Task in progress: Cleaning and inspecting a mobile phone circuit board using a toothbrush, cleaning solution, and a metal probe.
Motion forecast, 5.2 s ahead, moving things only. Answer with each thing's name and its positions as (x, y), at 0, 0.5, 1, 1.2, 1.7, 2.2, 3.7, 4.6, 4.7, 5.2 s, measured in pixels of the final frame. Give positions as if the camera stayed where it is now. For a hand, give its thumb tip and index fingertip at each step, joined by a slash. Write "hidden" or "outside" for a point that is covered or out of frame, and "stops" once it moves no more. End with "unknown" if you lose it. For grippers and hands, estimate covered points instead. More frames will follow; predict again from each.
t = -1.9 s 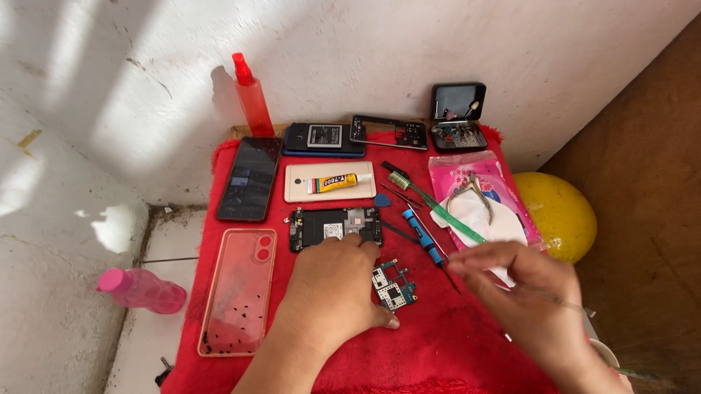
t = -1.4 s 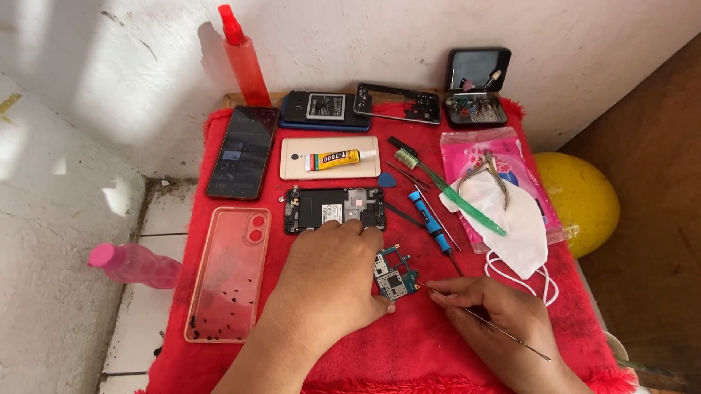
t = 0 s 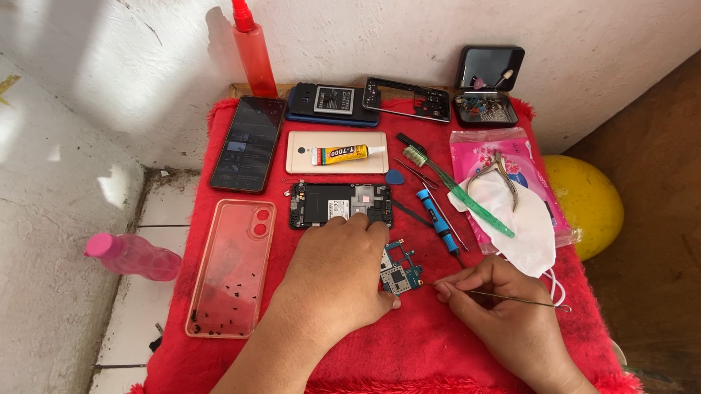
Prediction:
teal phone circuit board: (394, 270) (393, 264) (397, 212) (405, 203) (405, 201) (394, 287) (369, 267) (380, 273) (378, 270) (371, 266)
thin metal probe with loop end: (504, 298) (521, 281) (507, 161) (512, 164) (514, 158) (514, 184) (460, 234) stops
left hand: (400, 302)/(379, 244) (393, 274)/(382, 249) (391, 202)/(399, 185) (400, 196)/(403, 184) (403, 200)/(405, 180) (391, 287)/(385, 263) (386, 296)/(357, 236) (383, 300)/(370, 249) (382, 300)/(367, 250) (381, 305)/(363, 238)
right hand: (443, 293)/(457, 293) (462, 280)/(472, 266) (466, 173)/(487, 134) (469, 186)/(487, 156) (469, 177)/(489, 165) (456, 207)/(487, 197) (419, 263)/(435, 251) (417, 268)/(436, 251) stops

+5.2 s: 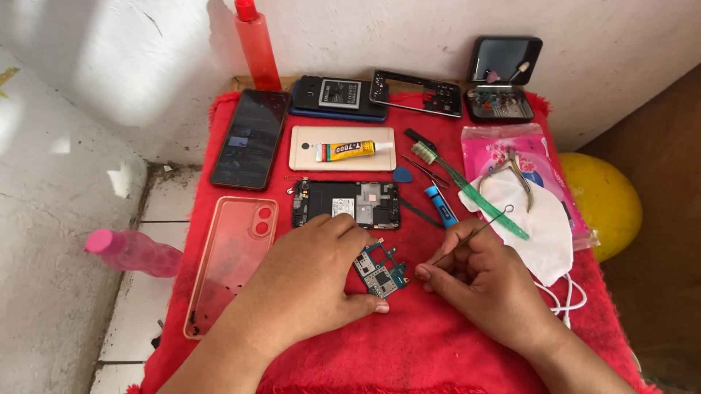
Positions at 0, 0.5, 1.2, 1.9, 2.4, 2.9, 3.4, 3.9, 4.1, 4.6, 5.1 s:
right hand: (422, 274)/(443, 257) (421, 274)/(441, 257) (420, 269)/(438, 246) (420, 272)/(437, 249) (420, 270)/(436, 245) (418, 273)/(430, 248) (419, 270)/(434, 250) (416, 272)/(434, 254) stops

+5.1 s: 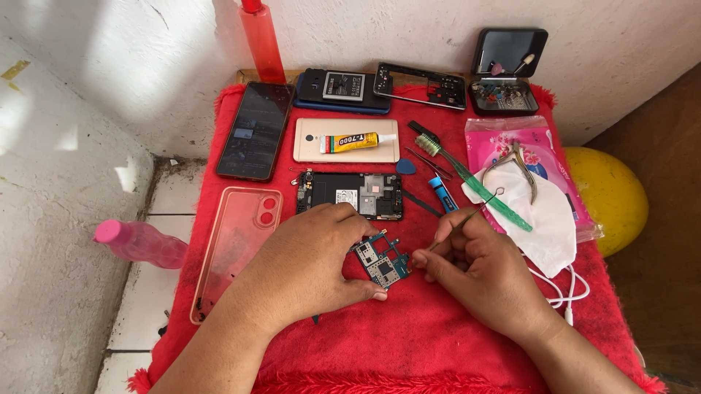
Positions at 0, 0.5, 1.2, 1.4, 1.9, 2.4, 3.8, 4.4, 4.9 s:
thin metal probe with loop end: (457, 227) (477, 246) (472, 250) (471, 250) stops
left hand: (384, 301)/(368, 236) (383, 301)/(379, 225) (381, 299)/(369, 225) stops
right hand: (421, 260)/(437, 246) (424, 260)/(448, 256) (419, 260)/(443, 260) (419, 258)/(442, 259) (416, 259)/(440, 259) (418, 251)/(440, 257) (415, 250)/(436, 254) stops

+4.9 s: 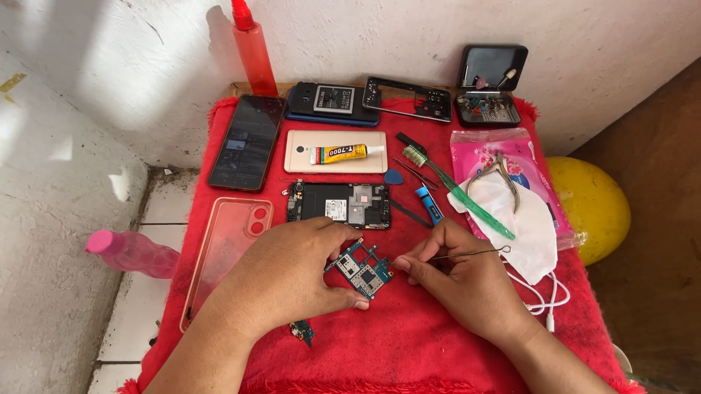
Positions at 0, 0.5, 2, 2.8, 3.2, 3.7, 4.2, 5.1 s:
right hand: (400, 263)/(419, 267) (405, 259)/(424, 265) (405, 274)/(433, 276) (407, 264)/(432, 268) (406, 263)/(432, 267) (403, 265)/(428, 269) (401, 267)/(426, 271) (399, 269)/(422, 275)

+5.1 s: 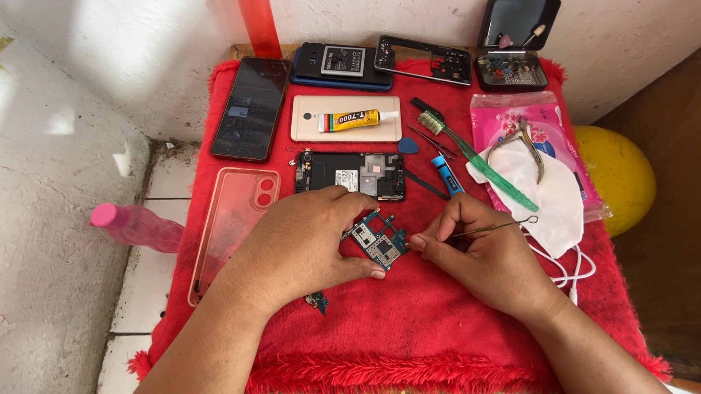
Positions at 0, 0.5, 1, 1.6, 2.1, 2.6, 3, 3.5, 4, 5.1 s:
thin metal probe with loop end: (473, 231) (477, 228) (480, 227) (474, 229) (471, 230) (471, 228) (472, 226) (477, 225) (482, 222) (483, 221)
right hand: (415, 242)/(440, 247) (421, 235)/(445, 238) (422, 231)/(447, 236) (417, 238)/(442, 238) (415, 241)/(437, 243) (414, 237)/(439, 239) (416, 233)/(438, 239) (418, 230)/(442, 237) (425, 225)/(452, 234) (430, 222)/(453, 231)

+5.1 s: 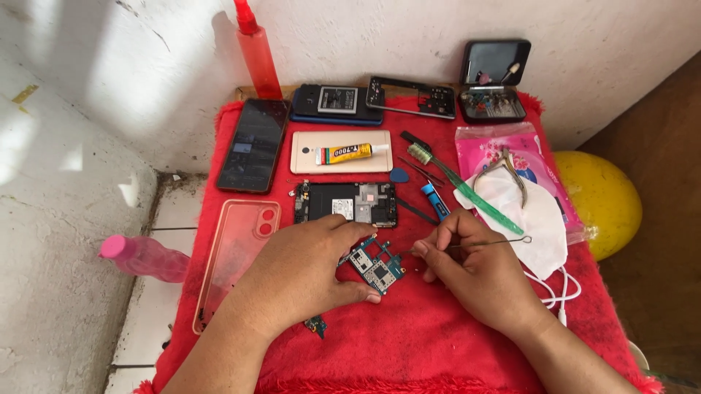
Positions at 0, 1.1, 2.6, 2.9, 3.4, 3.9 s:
thin metal probe with loop end: (470, 245) (467, 247) (537, 284) (580, 281) (492, 221) (456, 271)
right hand: (420, 247)/(442, 255) (416, 251)/(441, 259) (475, 236)/(474, 228) (516, 244)/(508, 234) (437, 195)/(432, 195) (398, 267)/(403, 264)

